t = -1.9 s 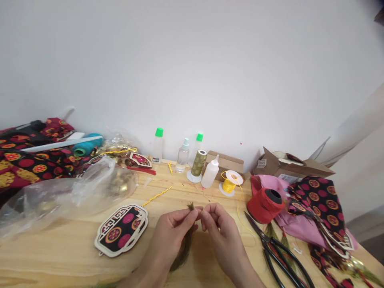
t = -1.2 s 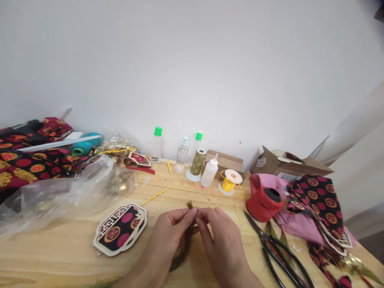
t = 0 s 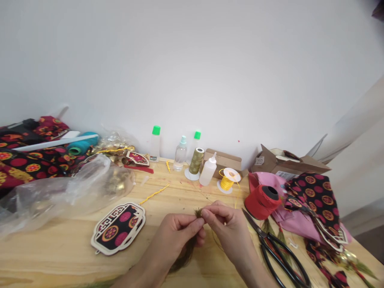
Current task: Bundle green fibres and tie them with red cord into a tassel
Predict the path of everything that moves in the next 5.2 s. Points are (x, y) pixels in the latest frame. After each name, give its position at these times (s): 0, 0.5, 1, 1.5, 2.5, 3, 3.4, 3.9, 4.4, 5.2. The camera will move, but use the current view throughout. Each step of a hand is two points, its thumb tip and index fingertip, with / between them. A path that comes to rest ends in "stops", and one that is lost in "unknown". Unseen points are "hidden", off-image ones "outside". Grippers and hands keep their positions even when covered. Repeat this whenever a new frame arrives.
green fibre bundle: (189, 248) (186, 239) (186, 241) (163, 221) (173, 222) (172, 224) (174, 222) (176, 224) (178, 228) (178, 227)
loose green threads: hidden hidden hidden (224, 245) (205, 241) (205, 241) (205, 241) (205, 241) (201, 246) (203, 236)
left hand: (206, 217)/(207, 238) (200, 211)/(204, 213) (198, 210)/(202, 217) (163, 191)/(163, 190) (178, 199)/(176, 198) (178, 198)/(177, 198) (179, 199)/(178, 198) (180, 200)/(180, 200) (182, 201)/(182, 203) (182, 200)/(183, 202)
right hand: (203, 211)/(200, 220) (201, 210)/(191, 207) (192, 219)/(193, 242) (215, 238)/(211, 241) unknown

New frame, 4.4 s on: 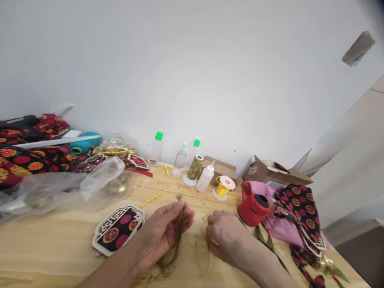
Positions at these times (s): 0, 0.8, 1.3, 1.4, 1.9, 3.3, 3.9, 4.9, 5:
green fibre bundle: (179, 230) (179, 230) (189, 235) stops
loose green threads: (202, 246) (206, 235) (207, 241) (207, 241) (206, 245) (205, 247) (206, 244) (207, 252) (207, 252)
left hand: (183, 205)/(184, 207) (184, 205)/(184, 206) (193, 213)/(196, 220) (193, 214)/(198, 221) (194, 214)/(202, 216) (199, 212)/(207, 214) (193, 209)/(198, 210) (196, 213)/(202, 215) (196, 212)/(201, 217)
right hand: (213, 240)/(211, 243) (206, 215)/(209, 220) (202, 219)/(205, 219) (201, 218)/(204, 218) (197, 223)/(204, 219) (194, 221)/(200, 215) (210, 205)/(214, 203) (195, 217)/(198, 204) (195, 217)/(198, 204)

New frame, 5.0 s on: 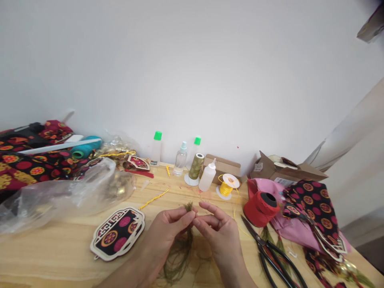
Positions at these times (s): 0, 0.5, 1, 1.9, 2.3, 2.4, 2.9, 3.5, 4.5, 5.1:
green fibre bundle: (188, 238) (189, 239) (190, 240) (191, 241) (191, 245) (191, 246) (190, 248) (184, 243) (160, 223) (162, 234)
loose green threads: (203, 258) (203, 258) (203, 258) (203, 258) (203, 258) (203, 258) (203, 258) hidden (205, 247) (200, 245)
left hand: (195, 214)/(201, 218) (196, 214)/(202, 219) (196, 215)/(203, 216) (197, 215)/(202, 222) (198, 219)/(204, 227) (200, 221)/(204, 234) (200, 223)/(201, 240) (199, 211)/(202, 224) (163, 191)/(167, 184) (175, 204)/(177, 202)
right hand: (194, 219)/(198, 204) (193, 220)/(197, 206) (198, 220)/(196, 210) (201, 220)/(194, 223) (202, 216)/(200, 223) (203, 217)/(200, 222) (209, 207)/(202, 206) (202, 213)/(190, 210) (205, 227)/(202, 227) (205, 237)/(203, 235)

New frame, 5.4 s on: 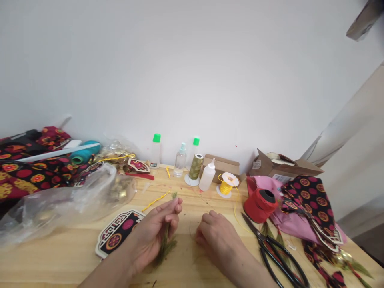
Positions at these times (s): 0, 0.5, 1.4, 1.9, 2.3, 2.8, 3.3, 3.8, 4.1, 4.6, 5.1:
green fibre bundle: (165, 236) (167, 235) (189, 243) (190, 240) (190, 240) (192, 247) (193, 252) (169, 219) (176, 227) (192, 240) (188, 230)
loose green threads: (199, 244) (210, 243) hidden hidden hidden hidden hidden (213, 246) (217, 240) hidden hidden
left hand: (177, 204)/(178, 201) (180, 206)/(182, 205) (195, 216)/(199, 222) (191, 216)/(196, 215) (193, 214)/(196, 216) (203, 222)/(205, 240) (204, 227)/(204, 245) (166, 195)/(169, 191) (180, 205)/(183, 203) (195, 222)/(199, 223) (188, 211)/(192, 207)
right hand: (200, 236)/(199, 240) (213, 220)/(212, 227) (199, 226)/(198, 237) (202, 232)/(200, 238) (200, 234)/(200, 238) (201, 220)/(199, 227) (205, 216)/(203, 224) (211, 232)/(209, 237) (218, 211)/(217, 217) (203, 229)/(200, 239) (208, 239)/(204, 247)

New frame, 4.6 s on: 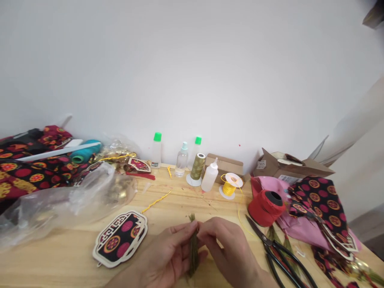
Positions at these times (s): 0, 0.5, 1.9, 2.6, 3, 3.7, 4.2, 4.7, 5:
green fibre bundle: (193, 245) (190, 234) (139, 232) (168, 246) (184, 250) (181, 247) (158, 212) (149, 220) (161, 220)
left hand: (197, 225)/(201, 226) (190, 214)/(194, 210) (143, 184)/(135, 182) (192, 209)/(196, 217) (206, 218)/(211, 225) (197, 212)/(206, 209) (149, 187)/(150, 179) (144, 185)/(144, 179) (159, 191)/(160, 189)
right hand: (206, 233)/(202, 244) (210, 244)/(206, 253) (210, 260)/(207, 259) (215, 216)/(217, 228) (205, 219)/(203, 226) (206, 218)/(200, 218) (201, 254)/(198, 257) (227, 219)/(226, 222) (220, 246)/(217, 237)

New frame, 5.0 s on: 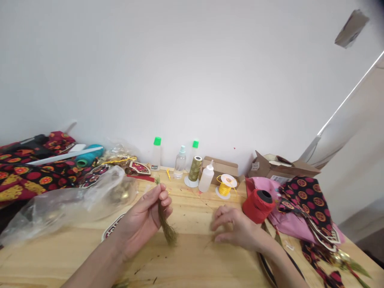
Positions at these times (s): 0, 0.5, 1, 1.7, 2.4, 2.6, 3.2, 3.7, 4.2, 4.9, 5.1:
green fibre bundle: (163, 215) (159, 214) (175, 243) (184, 244) (170, 249) (172, 251) (174, 247) (173, 250) (175, 251) (179, 252) (172, 256)
left hand: (160, 190)/(161, 188) (156, 186)/(157, 185) (185, 215)/(185, 224) (189, 241)/(179, 267) (194, 220)/(187, 241) (190, 217)/(189, 238) (185, 217)/(190, 226) (186, 217)/(190, 224) (192, 216)/(190, 241) (191, 223)/(191, 241) (185, 219)/(187, 236)
right hand: (216, 240)/(213, 232) (224, 263)/(216, 260) (230, 244)/(223, 234) (191, 255)/(178, 231) (192, 219)/(187, 217) (194, 215)/(190, 213) (190, 215)/(190, 213) (192, 215)/(189, 216) (205, 202)/(202, 200) (194, 220)/(190, 215) (193, 218)/(189, 212)

